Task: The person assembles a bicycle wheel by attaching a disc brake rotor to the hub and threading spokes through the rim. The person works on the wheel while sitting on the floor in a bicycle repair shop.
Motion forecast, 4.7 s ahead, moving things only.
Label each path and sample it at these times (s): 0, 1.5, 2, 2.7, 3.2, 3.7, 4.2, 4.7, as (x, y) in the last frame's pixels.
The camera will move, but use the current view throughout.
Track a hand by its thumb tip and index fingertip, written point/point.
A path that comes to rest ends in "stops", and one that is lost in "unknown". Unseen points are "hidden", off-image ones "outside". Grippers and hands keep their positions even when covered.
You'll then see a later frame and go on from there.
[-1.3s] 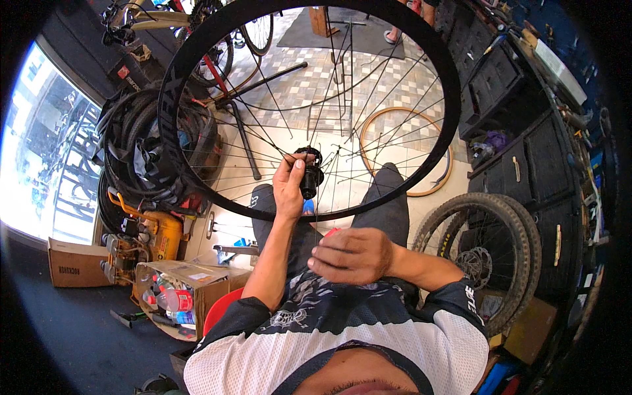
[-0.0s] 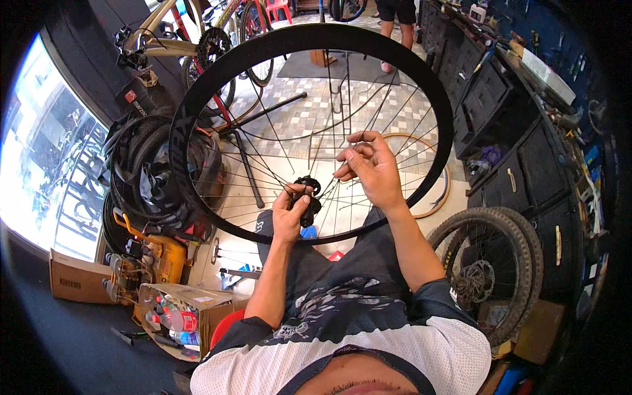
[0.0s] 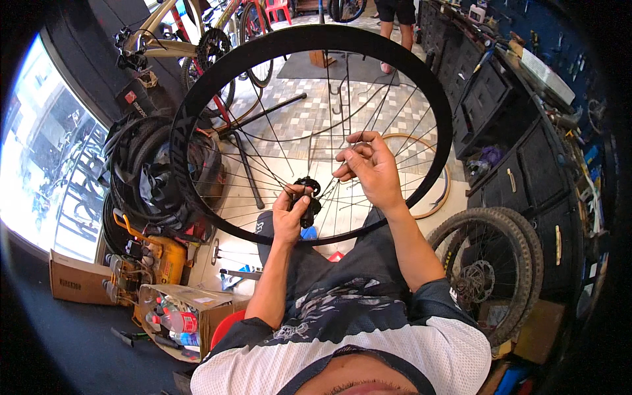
left hand: (307, 197)/(306, 189) (310, 194)/(306, 185) (309, 191)/(302, 169) (299, 138)/(291, 119) (263, 67)/(280, 53) (276, 57)/(283, 56) stops
right hand: (349, 151)/(349, 140) (306, 144)/(318, 136) (336, 147)/(339, 142) (333, 145)/(329, 137) (327, 144)/(324, 134) (317, 131)/(315, 125) stops

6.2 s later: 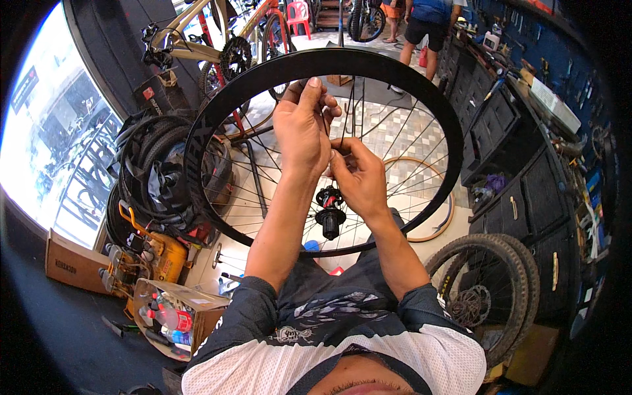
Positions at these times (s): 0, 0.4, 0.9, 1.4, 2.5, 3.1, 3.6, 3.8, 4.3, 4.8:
left hand: (310, 80)/(316, 81) (309, 82)/(313, 85) (314, 82)/(317, 86) (308, 85)/(319, 87) (314, 79)/(313, 80) (312, 78)/(318, 82) (302, 86)/(320, 83) (297, 93)/(314, 82) (320, 81)/(316, 80) (376, 113)/(375, 97)
right hand: (332, 154)/(330, 148) (331, 155)/(330, 149) (333, 155)/(333, 148) (334, 158)/(334, 152) (334, 155)/(333, 150) (334, 152)/(332, 149) (334, 153)/(333, 148) (334, 152)/(333, 147) (339, 147)/(340, 140) (353, 156)/(383, 122)

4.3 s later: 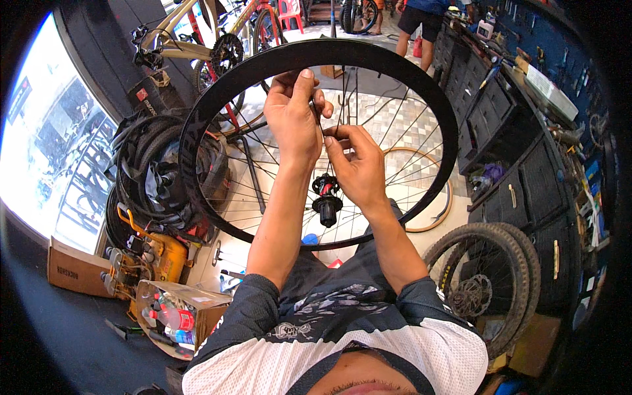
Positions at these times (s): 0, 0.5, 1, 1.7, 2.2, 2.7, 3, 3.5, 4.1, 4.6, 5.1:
left hand: (308, 72)/(304, 72) (366, 103)/(365, 87) (368, 76)/(371, 79) (370, 74)/(373, 81) (372, 75)/(371, 83) (371, 75)/(371, 81) (375, 77)/(373, 82) (376, 77)/(380, 85) (377, 76)/(374, 78) (374, 76)/(379, 87) (378, 75)/(374, 76)
right hand: (330, 139)/(331, 132) (345, 147)/(375, 111) (347, 147)/(371, 111) (346, 152)/(364, 115) stops

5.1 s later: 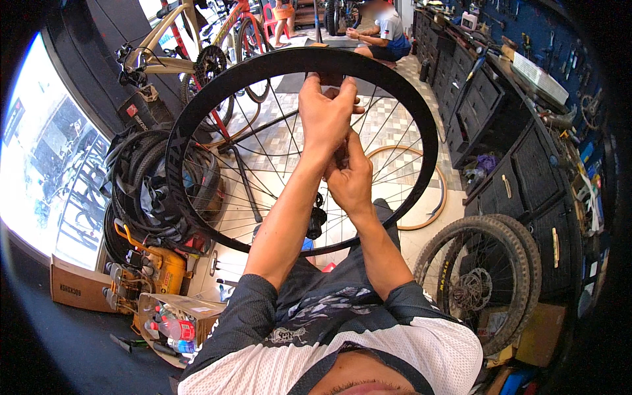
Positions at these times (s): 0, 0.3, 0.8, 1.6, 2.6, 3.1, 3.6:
left hand: (350, 77)/(347, 77) (349, 79)/(348, 82) (338, 81)/(346, 79) (343, 76)/(348, 77) (338, 81)/(337, 86) (240, 55)/(235, 66) (245, 60)/(240, 69)
right hand: (324, 155)/(338, 121) (321, 154)/(337, 124) (324, 155)/(340, 116) (325, 154)/(338, 118) (319, 143)/(337, 110) (312, 129)/(326, 95) (324, 142)/(323, 129)

